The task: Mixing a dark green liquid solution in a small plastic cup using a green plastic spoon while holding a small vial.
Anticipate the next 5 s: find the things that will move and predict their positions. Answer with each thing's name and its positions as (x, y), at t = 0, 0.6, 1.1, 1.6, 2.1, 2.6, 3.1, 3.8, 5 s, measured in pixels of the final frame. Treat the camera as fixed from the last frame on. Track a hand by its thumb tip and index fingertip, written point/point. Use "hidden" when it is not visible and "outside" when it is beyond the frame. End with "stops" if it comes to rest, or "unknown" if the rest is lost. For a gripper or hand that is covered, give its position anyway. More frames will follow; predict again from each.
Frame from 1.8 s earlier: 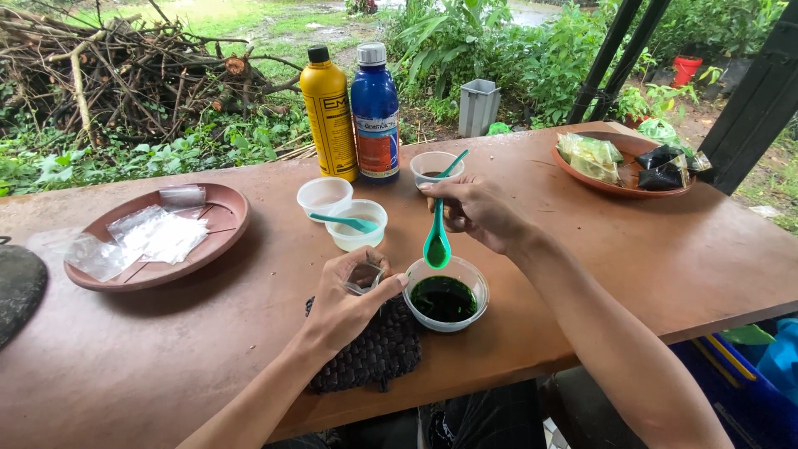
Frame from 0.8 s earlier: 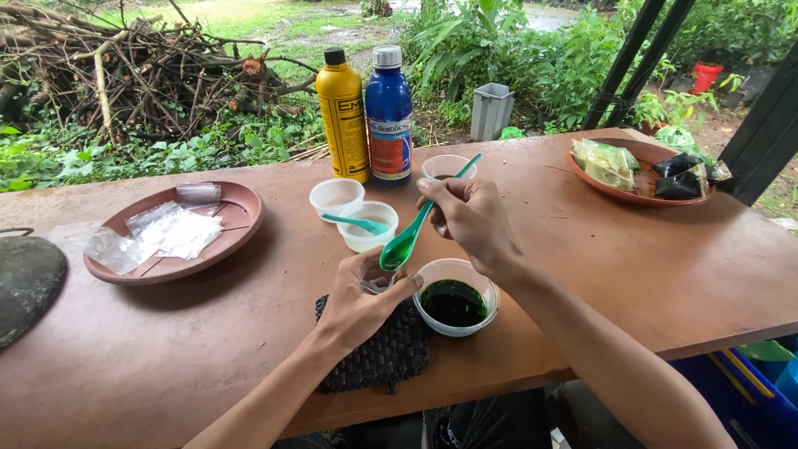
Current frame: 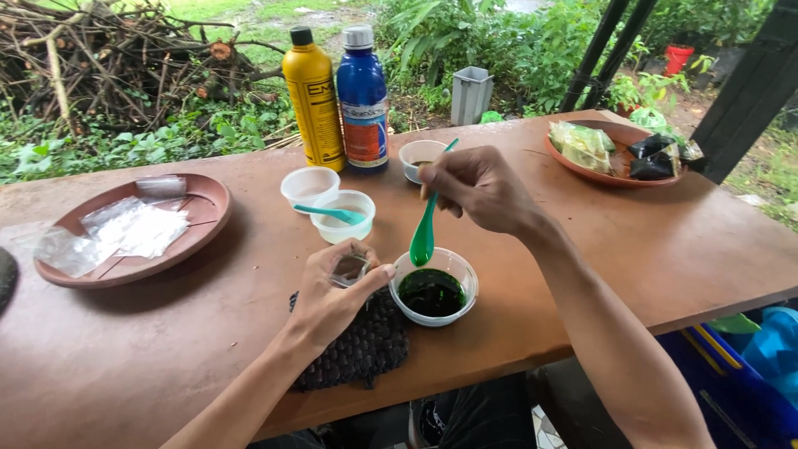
green plastic spoon: (429, 216) (425, 243) (430, 230) (426, 242) (428, 238) (423, 246) (427, 246) (413, 199) (435, 208)
right hand: (421, 172)/(426, 196) (417, 214)/(421, 233) (422, 197)/(425, 217) (416, 212)/(418, 230) (412, 199)/(417, 219) (403, 212)/(411, 233) (409, 205)/(419, 227) (408, 166)/(416, 186) (430, 160)/(430, 188)

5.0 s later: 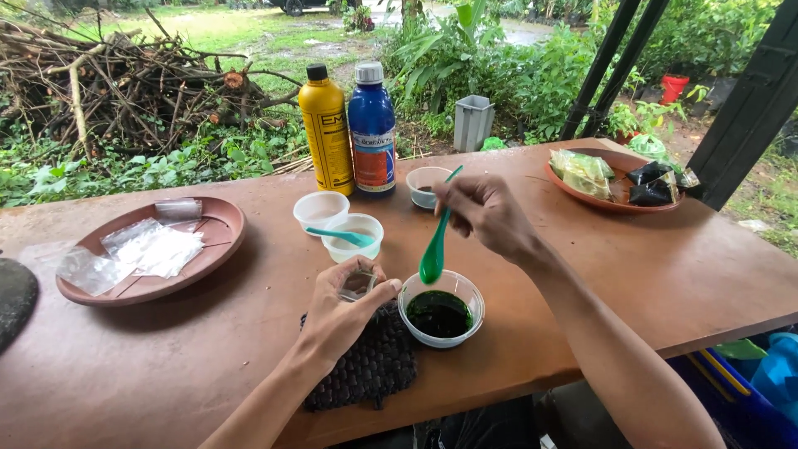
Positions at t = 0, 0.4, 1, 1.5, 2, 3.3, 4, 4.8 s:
green plastic spoon: (440, 232) (437, 259) (435, 269) (438, 254) (427, 228) (441, 224) (436, 260) (440, 273)
right hand: (436, 187)/(436, 214) (423, 221)/(427, 244) (415, 234)/(426, 258) (424, 216)/(428, 236) (422, 198)/(429, 216) (442, 175)/(440, 203) (421, 225)/(425, 246) (416, 234)/(427, 259)

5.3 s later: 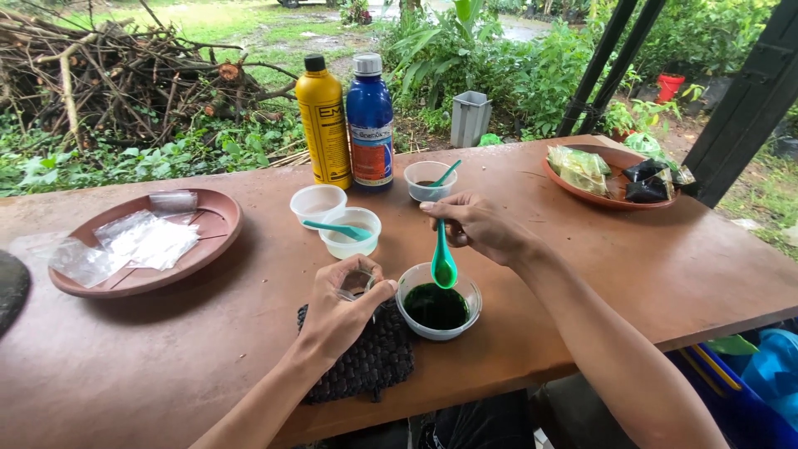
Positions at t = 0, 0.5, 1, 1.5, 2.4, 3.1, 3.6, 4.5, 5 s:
green plastic spoon: (443, 246) (428, 240) (395, 229) (361, 253) (430, 225) (435, 246) (426, 259) (428, 260) (426, 266)
right hand: (425, 208)/(431, 229) (418, 203)/(421, 224) (392, 194)/(392, 216) (355, 216)/(363, 241) (431, 177)/(432, 201) (422, 202)/(425, 225) (412, 222)/(414, 242) (414, 220)/(417, 241) (407, 230)/(415, 251)

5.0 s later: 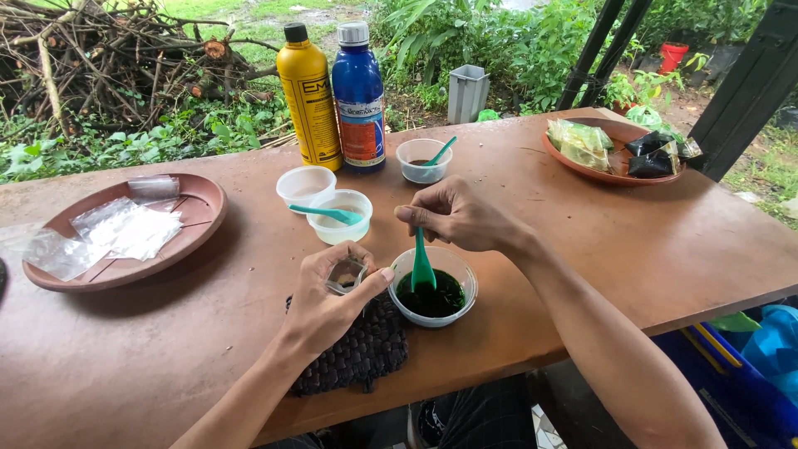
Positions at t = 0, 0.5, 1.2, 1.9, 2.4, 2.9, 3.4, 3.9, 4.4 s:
green plastic spoon: (420, 249) (427, 230) (382, 208) (420, 192) (424, 241) (419, 250) (425, 239) stops
right hand: (399, 212)/(408, 234) (416, 193)/(421, 214) (383, 164)/(386, 191) (427, 131)/(420, 168) (409, 197)/(414, 223) (398, 209)/(406, 235) (413, 196)/(417, 221) stops

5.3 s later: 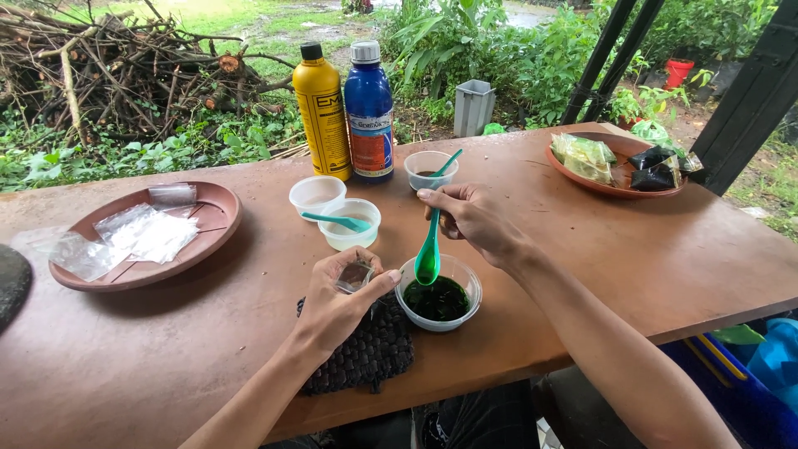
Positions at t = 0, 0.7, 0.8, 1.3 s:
green plastic spoon: (431, 238) (435, 231) (434, 231) (421, 218)
right hand: (422, 195)/(421, 215) (429, 194)/(427, 211) (430, 195)/(428, 210) (416, 174)/(422, 201)

